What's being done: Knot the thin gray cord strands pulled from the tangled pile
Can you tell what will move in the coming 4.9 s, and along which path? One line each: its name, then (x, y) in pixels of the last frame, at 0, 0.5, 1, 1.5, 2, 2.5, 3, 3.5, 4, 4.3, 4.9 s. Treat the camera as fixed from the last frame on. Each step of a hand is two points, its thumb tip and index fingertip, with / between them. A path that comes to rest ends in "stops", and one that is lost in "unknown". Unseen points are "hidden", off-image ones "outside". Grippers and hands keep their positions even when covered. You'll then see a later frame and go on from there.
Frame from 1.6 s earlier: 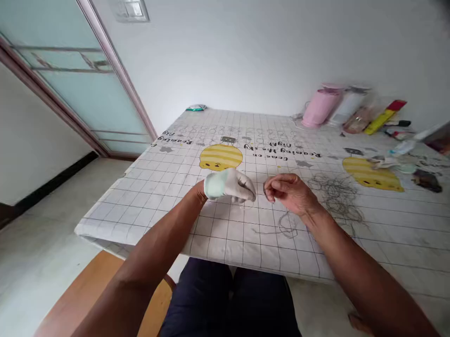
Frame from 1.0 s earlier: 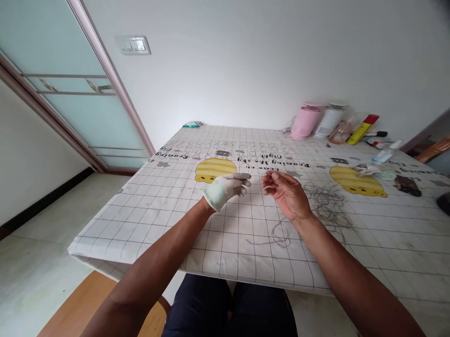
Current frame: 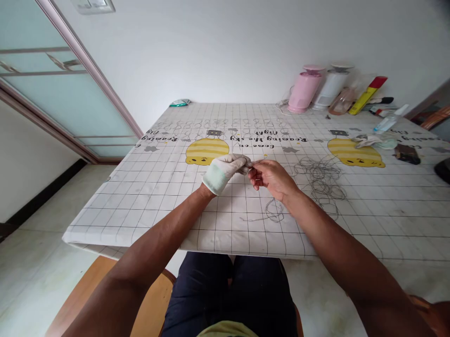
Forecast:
thin gray cord strand: (250, 168) (252, 165) (250, 164) (251, 167) (249, 166) (250, 167) (250, 166) (250, 166) (248, 162) (247, 165) (252, 159)
right hand: (249, 164)/(252, 170) (253, 165)/(251, 161) (249, 168)/(248, 162) (251, 162)/(250, 154) (254, 173)/(242, 163) (255, 171)/(244, 163) (254, 165)/(243, 161) (252, 161)/(246, 164) (250, 162)/(247, 167) (249, 164)/(249, 171) (258, 154)/(254, 160)

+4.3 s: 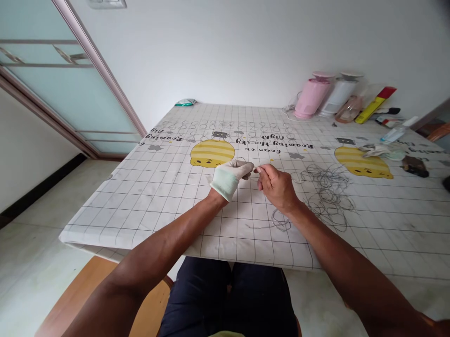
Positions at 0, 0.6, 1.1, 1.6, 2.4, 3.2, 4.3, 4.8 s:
thin gray cord strand: (255, 170) (261, 165) (258, 171) (257, 169) (278, 161) (304, 143) hidden hidden
left hand: (253, 167)/(249, 176) (257, 163)/(260, 166) (257, 171)/(259, 177) (256, 170)/(258, 174) (250, 165)/(253, 175) (254, 176)/(255, 187) (256, 177)/(255, 186) (253, 175)/(250, 186)
right hand: (258, 170)/(257, 176) (268, 160)/(262, 165) (259, 167)/(255, 173) (261, 166)/(254, 169) (279, 155)/(282, 162) (303, 135)/(305, 136) (316, 141)/(320, 143) (294, 184)/(300, 188)

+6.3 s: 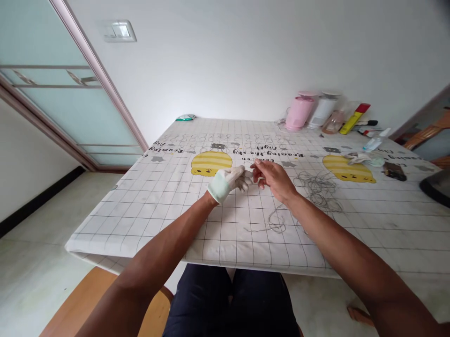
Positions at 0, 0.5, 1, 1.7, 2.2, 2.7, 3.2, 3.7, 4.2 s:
thin gray cord strand: (250, 170) (251, 168) (249, 170) (259, 167) (252, 174) (259, 177) (261, 178) (261, 181) (263, 172)
left hand: (247, 164)/(251, 177) (250, 168)/(252, 172) (246, 166)/(246, 171) (247, 164)/(245, 165) (246, 172)/(243, 164) (251, 176)/(252, 174) (251, 184)/(254, 177) (250, 187)/(253, 180) (252, 173)/(254, 171)
right hand: (255, 162)/(252, 172) (254, 164)/(246, 166) (262, 165)/(253, 167) (275, 160)/(264, 164) (262, 168)/(251, 169) (263, 170)/(255, 169) (266, 178)/(256, 178) (264, 181)/(255, 182) (267, 167)/(259, 163)

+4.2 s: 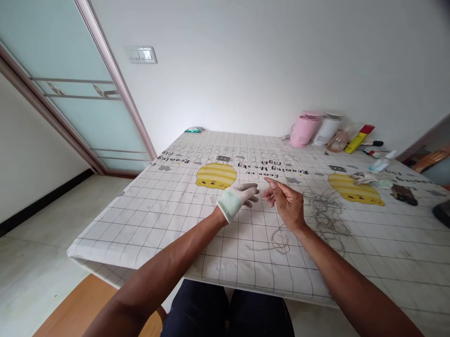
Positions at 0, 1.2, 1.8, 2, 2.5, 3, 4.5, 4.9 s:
thin gray cord strand: (267, 188) (270, 197) (264, 198) (266, 195) (252, 198) (250, 205) (255, 202) (257, 194)
left hand: (257, 188)/(259, 186) (247, 178)/(247, 185) (246, 176)/(245, 183) (245, 173)/(250, 183) (252, 186)/(250, 197) (252, 197)/(248, 207) (251, 204)/(247, 208) (254, 184)/(255, 193)
right hand: (272, 184)/(264, 179) (264, 196)/(252, 186) (259, 200)/(249, 189) (262, 196)/(252, 189) (258, 196)/(245, 207) (251, 208)/(252, 227) (254, 204)/(251, 195) (260, 193)/(259, 187)

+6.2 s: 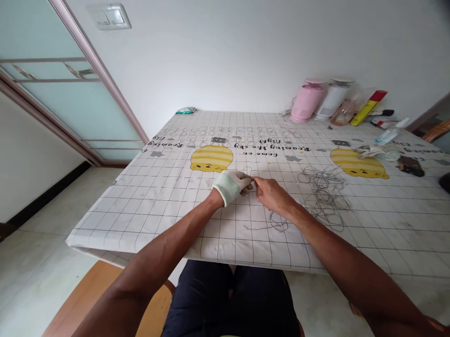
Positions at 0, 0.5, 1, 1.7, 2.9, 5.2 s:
thin gray cord strand: (253, 183) (252, 179) (251, 179) (252, 178) (253, 174) (315, 147)
left hand: (251, 181)/(254, 183) (250, 178)/(252, 182) (250, 174)/(250, 182) (249, 168)/(252, 180) (251, 175)/(254, 180) (246, 177)/(247, 186)
right hand: (261, 191)/(250, 189) (257, 185)/(250, 184) (252, 184)/(251, 188) (255, 181)/(257, 189) (255, 171)/(252, 175) (313, 146)/(314, 152)

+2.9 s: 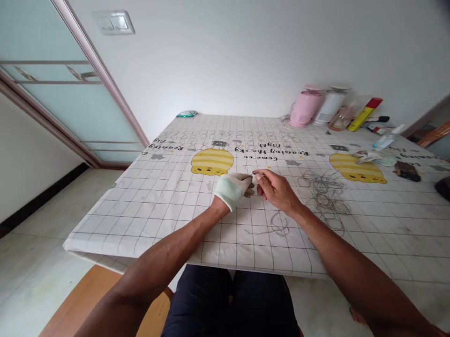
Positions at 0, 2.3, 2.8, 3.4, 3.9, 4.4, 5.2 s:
thin gray cord strand: (255, 178) (315, 152) hidden hidden hidden hidden hidden
looped thin gray cord strand: (279, 224) (279, 224) (280, 220) (283, 214) (288, 195) (261, 197) (253, 195)
left hand: (252, 179)/(256, 184) (247, 181)/(249, 189) (246, 180)/(248, 190) (254, 181)/(255, 191) (259, 185)/(263, 187) (255, 181)/(259, 183) (254, 173)/(254, 177)
right hand: (257, 175)/(254, 179) (313, 151)/(314, 157) (290, 208)/(287, 211) (293, 199)/(295, 206) (292, 181)/(290, 185) (261, 197)/(261, 200) (259, 198)/(252, 190)

